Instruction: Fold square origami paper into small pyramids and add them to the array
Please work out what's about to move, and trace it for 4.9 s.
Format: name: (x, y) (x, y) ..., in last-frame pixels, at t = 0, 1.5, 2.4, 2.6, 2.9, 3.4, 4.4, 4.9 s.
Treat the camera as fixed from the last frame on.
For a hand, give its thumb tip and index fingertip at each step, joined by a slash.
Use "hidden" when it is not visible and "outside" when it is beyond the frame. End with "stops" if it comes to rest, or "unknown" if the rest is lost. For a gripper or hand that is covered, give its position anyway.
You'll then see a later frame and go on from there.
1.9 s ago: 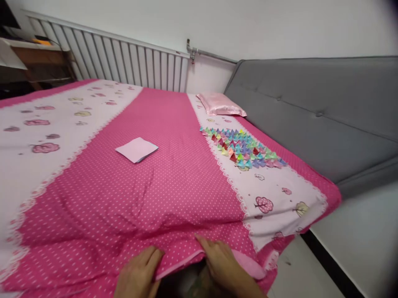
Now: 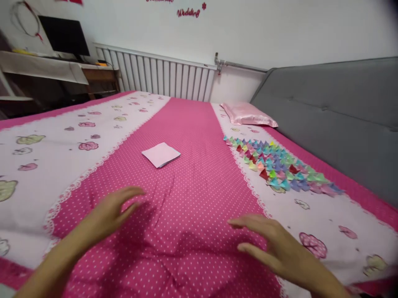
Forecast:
pink square origami paper: (161, 154) (207, 161) (204, 165) (203, 170) (206, 171) (207, 167) (205, 173) (204, 171)
left hand: (132, 221)/(138, 210) (201, 166)/(207, 166) (203, 170)/(201, 161) (203, 169)/(197, 159) (195, 161)/(188, 159) (197, 163)/(195, 165) (202, 163)/(204, 157) (203, 169)/(201, 161)
right hand: (240, 250)/(228, 227) (230, 147)/(229, 144) (199, 163)/(201, 158) (205, 165)/(209, 159) (216, 160)/(219, 155) (220, 155)/(221, 154) (209, 164)/(212, 158) (210, 158)/(213, 152)

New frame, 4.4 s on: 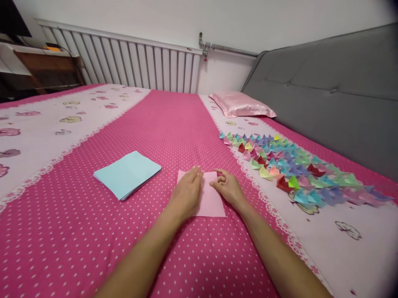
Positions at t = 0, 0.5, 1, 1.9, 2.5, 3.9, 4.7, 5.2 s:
pink square origami paper: (204, 193) (203, 190) (196, 184) (197, 192) (203, 193) (203, 187) (203, 174) (215, 175)
left hand: (200, 184)/(201, 173) (202, 191)/(196, 176) (199, 197)/(197, 179) (183, 187)/(178, 174) (187, 180)/(181, 182) (191, 179)/(195, 179) (198, 183)/(198, 178) (208, 185)/(210, 179)
right hand: (211, 183)/(213, 170) (211, 173)/(213, 162) (189, 199)/(190, 177) (208, 189)/(210, 175) (224, 196)/(215, 173) (214, 188)/(211, 184) (216, 175)/(223, 161) (208, 180)/(203, 177)

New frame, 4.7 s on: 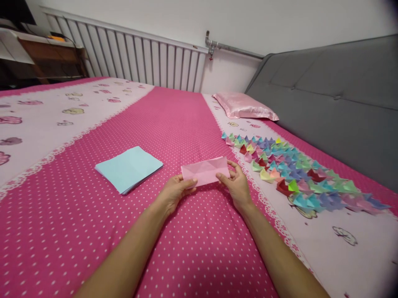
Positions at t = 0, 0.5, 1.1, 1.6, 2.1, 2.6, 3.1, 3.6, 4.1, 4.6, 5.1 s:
pink square origami paper: (205, 172) (217, 174) (213, 179) (208, 171) (218, 161) (200, 181) (201, 182) (204, 170) (205, 170) (205, 172) (205, 175)
left hand: (200, 181)/(199, 176) (210, 184)/(212, 178) (212, 186)/(212, 185) (205, 178)/(206, 176) (203, 175)/(204, 183) (201, 177)/(203, 175) (201, 181)/(204, 177) (193, 166)/(205, 167) (207, 179)/(210, 179) (206, 179)/(207, 180) (200, 174)/(199, 178)
right hand: (218, 174)/(226, 161) (211, 178)/(205, 176) (226, 166)/(220, 167) (217, 175)/(214, 171) (223, 170)/(223, 170) (214, 183)/(209, 180) (210, 185)/(205, 183) (212, 178)/(211, 187) (211, 179)/(216, 179) stops

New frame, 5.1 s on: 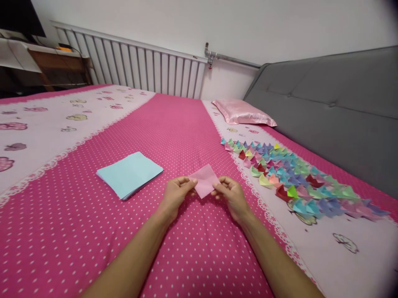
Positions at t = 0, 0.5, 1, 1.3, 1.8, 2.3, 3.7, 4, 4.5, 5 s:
pink square origami paper: (205, 180) (205, 176) (209, 191) (211, 196) (210, 200) (208, 197) (209, 181) (207, 181) (196, 173) (197, 177)
left hand: (200, 180)/(199, 184) (203, 184)/(202, 191) (205, 188)/(203, 195) (206, 187)/(207, 193) (207, 189)/(208, 193) (201, 186)/(203, 191) (202, 191)/(206, 173) (199, 185)/(200, 172) (192, 173)/(196, 177) (198, 180)/(200, 179)
right hand: (213, 184)/(215, 185) (211, 184)/(216, 188) (213, 185)/(214, 177) (209, 188)/(209, 185) (208, 189)/(207, 190) (213, 183)/(209, 183) (221, 176)/(215, 170) (214, 184)/(213, 168) (211, 199)/(201, 179) (210, 192)/(203, 187)

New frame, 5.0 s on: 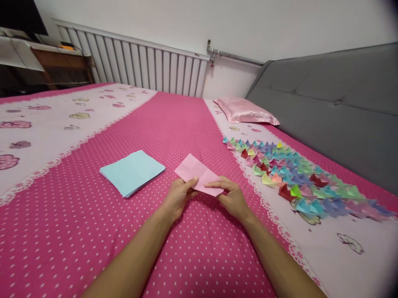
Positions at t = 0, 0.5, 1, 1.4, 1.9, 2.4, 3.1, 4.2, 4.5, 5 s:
pink square origami paper: (199, 175) (199, 173) (199, 174) (195, 173) (196, 172) (204, 186) (209, 179) (208, 173) (208, 175) (205, 174)
left hand: (200, 178)/(202, 177) (207, 181)/(209, 181) (209, 183)/(208, 179) (205, 181)/(205, 177) (200, 181)/(201, 185) (196, 181)/(198, 173) (203, 182)/(204, 176) (208, 182)/(193, 161) (213, 187)/(212, 188) (211, 186)/(209, 190)
right hand: (212, 191)/(205, 185) (215, 182)/(219, 185) (215, 183)/(220, 174) (220, 180)/(224, 173) (223, 180)/(227, 168) (218, 195)/(206, 187) (219, 190)/(212, 185) (219, 180)/(230, 175) (220, 180)/(226, 173) (225, 178)/(224, 181)

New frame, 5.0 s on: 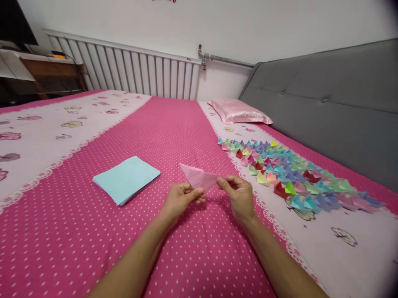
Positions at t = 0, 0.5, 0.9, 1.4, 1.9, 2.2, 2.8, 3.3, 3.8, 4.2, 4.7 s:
pink square origami paper: (199, 178) (189, 171) (207, 192) (208, 191) (208, 190) (211, 196) (212, 196) (209, 199) (203, 206) stops
left hand: (205, 190)/(204, 194) (192, 179)/(193, 178) (204, 188)/(203, 194) (202, 189)/(203, 197) (202, 189)/(203, 195) (203, 189)/(206, 192) (223, 209)/(212, 180) (204, 199)/(212, 180) (198, 204)/(207, 198) (201, 208)/(200, 192) (200, 209)/(197, 194)
right hand: (219, 180)/(218, 183) (214, 191)/(210, 192) (216, 185)/(215, 178) (214, 183)/(214, 174) (211, 187)/(212, 173) (206, 194)/(209, 175) (214, 190)/(213, 181) (212, 193)/(204, 183) (205, 213)/(196, 191) (202, 211)/(200, 191) (203, 213)/(202, 194)

